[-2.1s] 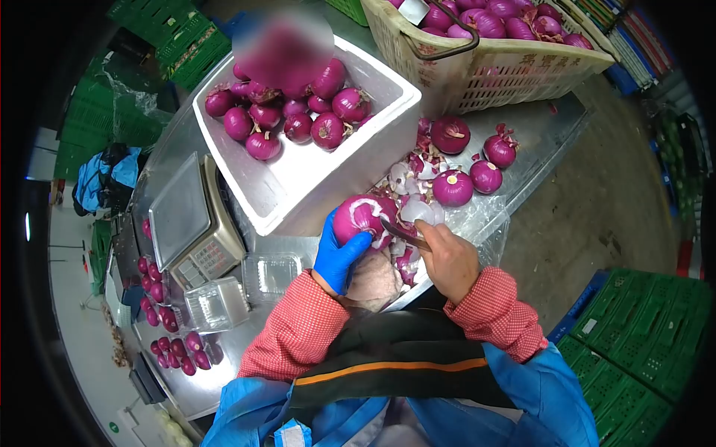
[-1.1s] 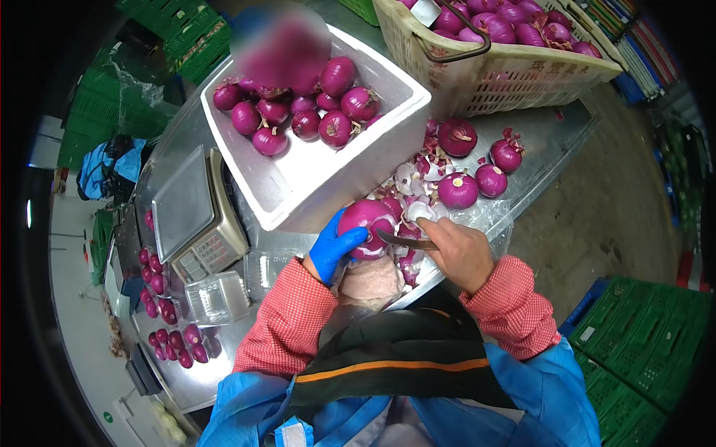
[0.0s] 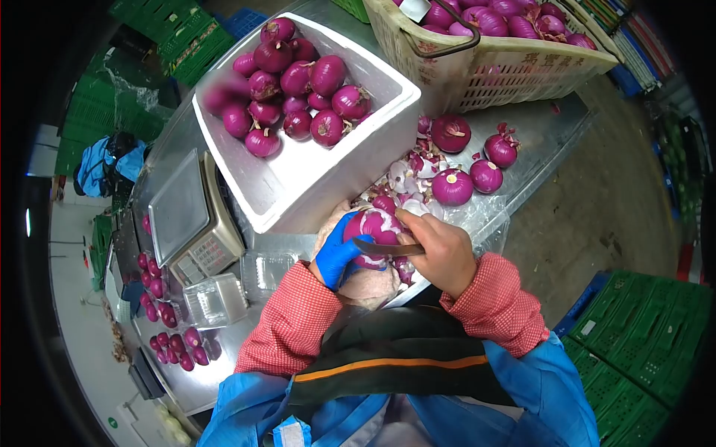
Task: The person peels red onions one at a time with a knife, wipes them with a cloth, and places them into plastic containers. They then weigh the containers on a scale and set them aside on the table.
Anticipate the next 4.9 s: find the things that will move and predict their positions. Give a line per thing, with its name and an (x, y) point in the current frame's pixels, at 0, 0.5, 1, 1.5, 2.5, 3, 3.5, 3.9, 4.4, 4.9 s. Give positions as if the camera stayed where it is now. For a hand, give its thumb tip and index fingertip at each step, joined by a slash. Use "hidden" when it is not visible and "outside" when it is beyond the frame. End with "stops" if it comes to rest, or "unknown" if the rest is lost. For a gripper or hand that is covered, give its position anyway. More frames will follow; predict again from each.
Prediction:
red onion: (373, 236) (367, 230) (362, 233) (372, 241) (365, 221) (365, 224) (366, 235) (368, 236) (364, 231) (371, 234)
curved knife: (389, 248) (397, 245) (403, 242) (421, 201) (406, 221) (403, 238) (400, 245) (404, 237) (398, 226) hidden
left hand: (368, 240)/(370, 214) (362, 236)/(365, 208) (360, 232)/(361, 210) (371, 241)/(367, 216) (352, 230)/(365, 206) (357, 229)/(356, 206) (358, 231)/(362, 216) (369, 238)/(362, 213) stops
right hand: (402, 241)/(403, 211) (419, 232)/(426, 209) (426, 243)/(423, 216) (422, 217)/(418, 215) (412, 240)/(413, 233) (422, 246)/(425, 227) (429, 241)/(425, 219) (428, 234)/(423, 211) (410, 232)/(406, 229) (400, 239)/(400, 215)

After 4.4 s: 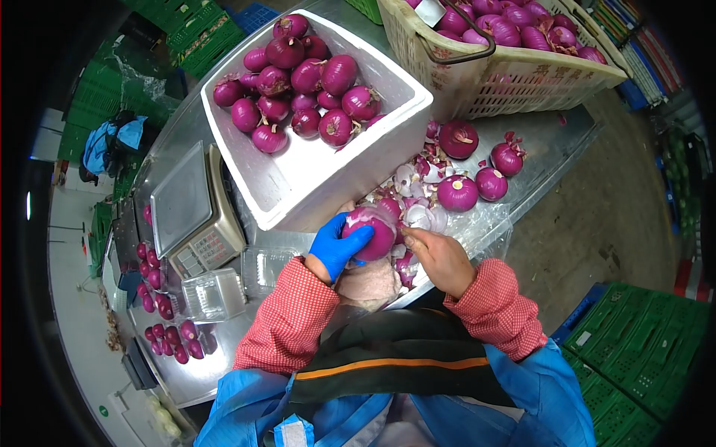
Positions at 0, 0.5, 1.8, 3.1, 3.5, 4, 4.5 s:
red onion: (369, 232) (376, 236) (374, 239) (388, 256) (380, 241) (368, 240) (341, 262)
curved knife: (403, 229) hidden hidden (407, 209) (419, 207) (419, 197) (381, 213)
left hand: (371, 235)/(364, 218) (369, 239)/(369, 219) (362, 251)/(369, 214) (398, 282)/(393, 224) (384, 267)/(374, 210) (381, 267)/(361, 208) (358, 291)/(335, 228)
right hand: (415, 236)/(411, 233) (405, 242)/(406, 219) (423, 216)/(435, 200) (399, 255)/(400, 237) (406, 240)/(408, 227) (394, 233)/(399, 216) (364, 259)/(370, 243)

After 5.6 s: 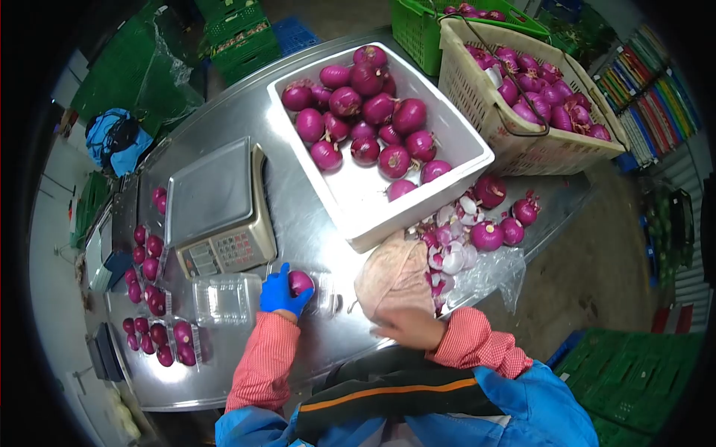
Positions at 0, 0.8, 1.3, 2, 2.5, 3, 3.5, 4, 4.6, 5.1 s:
red onion: (402, 191) (413, 163) (422, 143) (428, 249) (441, 264) (432, 255) (440, 263) (431, 262) stops
curved knife: hidden (437, 263) (473, 233) (464, 245) (439, 260) (459, 248) (477, 237) (471, 230) (452, 257) (484, 237)
left hand: (310, 296)/(285, 266) (406, 207)/(405, 189) (425, 170)/(415, 137) (440, 267)/(411, 231) (457, 284)/(426, 243) (439, 258)/(409, 228) (433, 269)/(428, 240) (396, 239)/(437, 241) (441, 269)/(421, 233) (421, 250)/(428, 237)
right hand: (375, 332)/(380, 323) (444, 275)/(441, 274) (466, 246)/(460, 247) (462, 253)/(459, 239) (468, 253)/(468, 247) (469, 253)/(468, 232) (468, 252)/(462, 240) (464, 245)/(461, 228) (471, 256)/(470, 243) (471, 250)/(475, 250)

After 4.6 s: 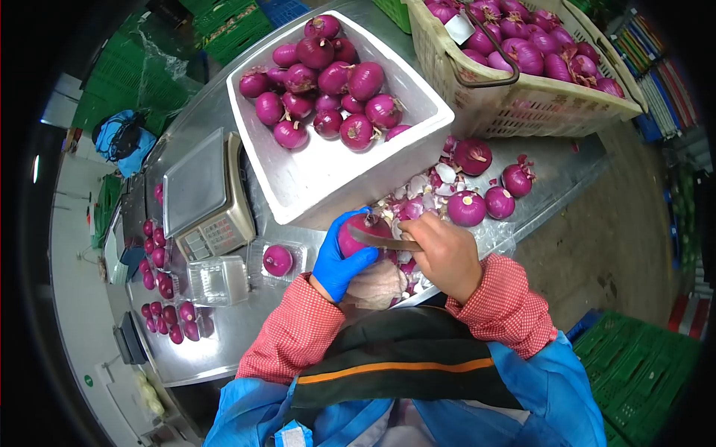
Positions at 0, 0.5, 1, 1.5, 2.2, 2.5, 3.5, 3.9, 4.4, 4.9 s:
red onion: (277, 260) (277, 260) (277, 260) (277, 260) (277, 260) (277, 260) (245, 274) (280, 271) (275, 285) (272, 284)
red onion: (365, 238) (362, 243) (310, 259) (300, 264) (290, 270) (283, 272) (252, 244) (296, 251) (295, 271) (290, 269)
curved knife: (386, 242) (433, 217) (372, 262) (313, 303) (369, 272) (323, 303) (317, 238) (295, 312) (289, 317) (286, 316)
beige cloth: (375, 283) (375, 283) (375, 283) (360, 243) (362, 268) (351, 262) (334, 264) stops
clear plastic tray: (277, 265) (277, 265) (277, 265) (277, 265) (277, 265) (271, 270) (245, 264) (284, 267) (287, 281) (283, 280)
left hand: (375, 255)/(362, 213) (340, 237)/(372, 217) (281, 253)/(308, 238) (316, 261)/(344, 255) (304, 275)/(278, 258) (253, 261)/(248, 248) (223, 273)/(227, 268) (254, 262)/(258, 258) (262, 301)/(267, 295) (279, 305)/(288, 300)
right hand: (413, 240)/(408, 226) (414, 233)/(424, 232) (383, 281)/(393, 262) (329, 293)/(326, 276) (363, 276)/(369, 269) (336, 292)/(328, 274) (312, 261)/(314, 251) (299, 301)/(291, 295) (300, 303)/(302, 300) (296, 298)/(296, 296)

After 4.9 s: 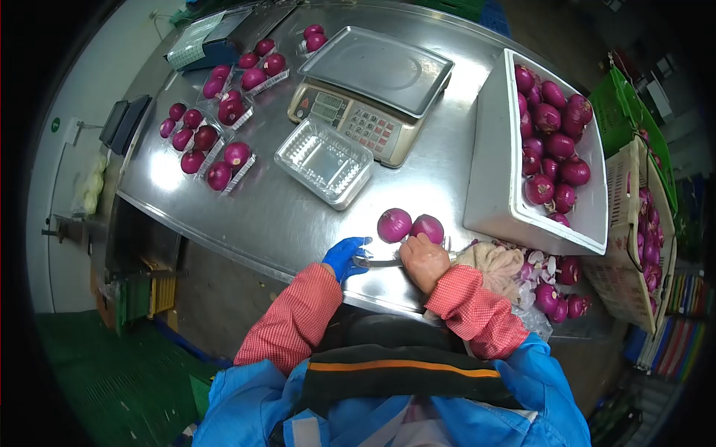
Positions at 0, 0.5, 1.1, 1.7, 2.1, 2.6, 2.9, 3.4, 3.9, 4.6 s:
red onion: (394, 225) (398, 218) (399, 221) (403, 219) (402, 218) (399, 228) (399, 228) (402, 237) (377, 260) (376, 253)
red onion: (426, 230) (428, 229) (428, 237) (431, 231) (431, 229) (427, 242) (426, 244) (429, 259) (413, 254) (410, 246)
curved knife: (379, 263) (378, 253) (374, 259) (388, 245) (383, 243) (373, 270) (377, 270) (370, 308) (372, 305) (385, 279)
clear plastic tray: (409, 232) (410, 228) (410, 232) (411, 229) (409, 229) (409, 238) (410, 241) (412, 252) (393, 264) (393, 258)
clear plastic tray: hidden hidden hidden hidden hidden hidden hidden (387, 238) (415, 231) (464, 216)
left hand: (361, 242)/(367, 243) (362, 245)/(367, 247) (387, 251)/(390, 241) (393, 252)/(391, 233) (390, 249)/(389, 231) (371, 238)/(383, 235) (388, 257)/(393, 247) (383, 238)/(389, 215) (406, 174)/(406, 164) (376, 275)/(383, 231)
right hand: (410, 258)/(410, 255) (409, 253)/(409, 252) (404, 260)/(404, 255) (400, 256)/(410, 253) (402, 252)/(408, 250) (399, 273)/(404, 265) (401, 274)/(406, 268) (400, 293)/(401, 290) (399, 297)/(399, 292) (404, 279)/(402, 265)

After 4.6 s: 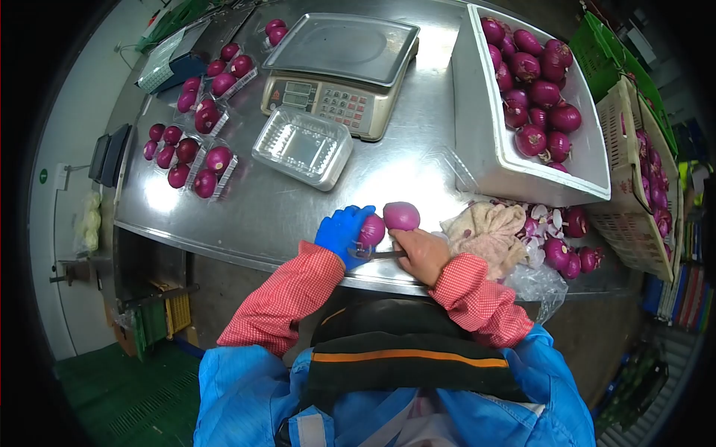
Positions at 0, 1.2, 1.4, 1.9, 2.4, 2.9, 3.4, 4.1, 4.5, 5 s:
red onion: (368, 230) (319, 251) (321, 253) (328, 248) (399, 216) (393, 220) (387, 223) stops
red onion: (401, 217) (415, 201) (422, 197) (422, 190) (419, 201) (430, 200) (424, 207) (432, 190) (448, 200) (418, 216)
curved knife: (380, 255) (360, 223) (360, 215) (368, 202) (453, 204) hidden hidden (451, 168) (473, 189) (460, 191)
clear plastic tray: (384, 231) (399, 206) (405, 202) (409, 204) stops
clear plastic tray: (459, 173) (459, 173) (459, 173) (459, 173) (459, 173) (459, 173) (438, 174) (435, 160) (439, 139) (420, 144)
left hand: (372, 252)/(372, 207) (340, 268)/(313, 228) (340, 268)/(312, 230) (349, 264)/(322, 220) (399, 233)/(392, 202) (411, 204)/(403, 192) (396, 204)/(392, 203) (386, 202)/(385, 190) (413, 198)/(415, 193) (339, 218)/(336, 204)
right hand: (400, 252)/(396, 238) (384, 214)/(387, 212) (384, 211)/(388, 210) (396, 206)/(400, 197) (442, 217)/(445, 217) (440, 208)/(447, 204) (421, 219)/(439, 195) (423, 199)/(438, 182) (443, 207)/(454, 194) (415, 230)/(435, 201)

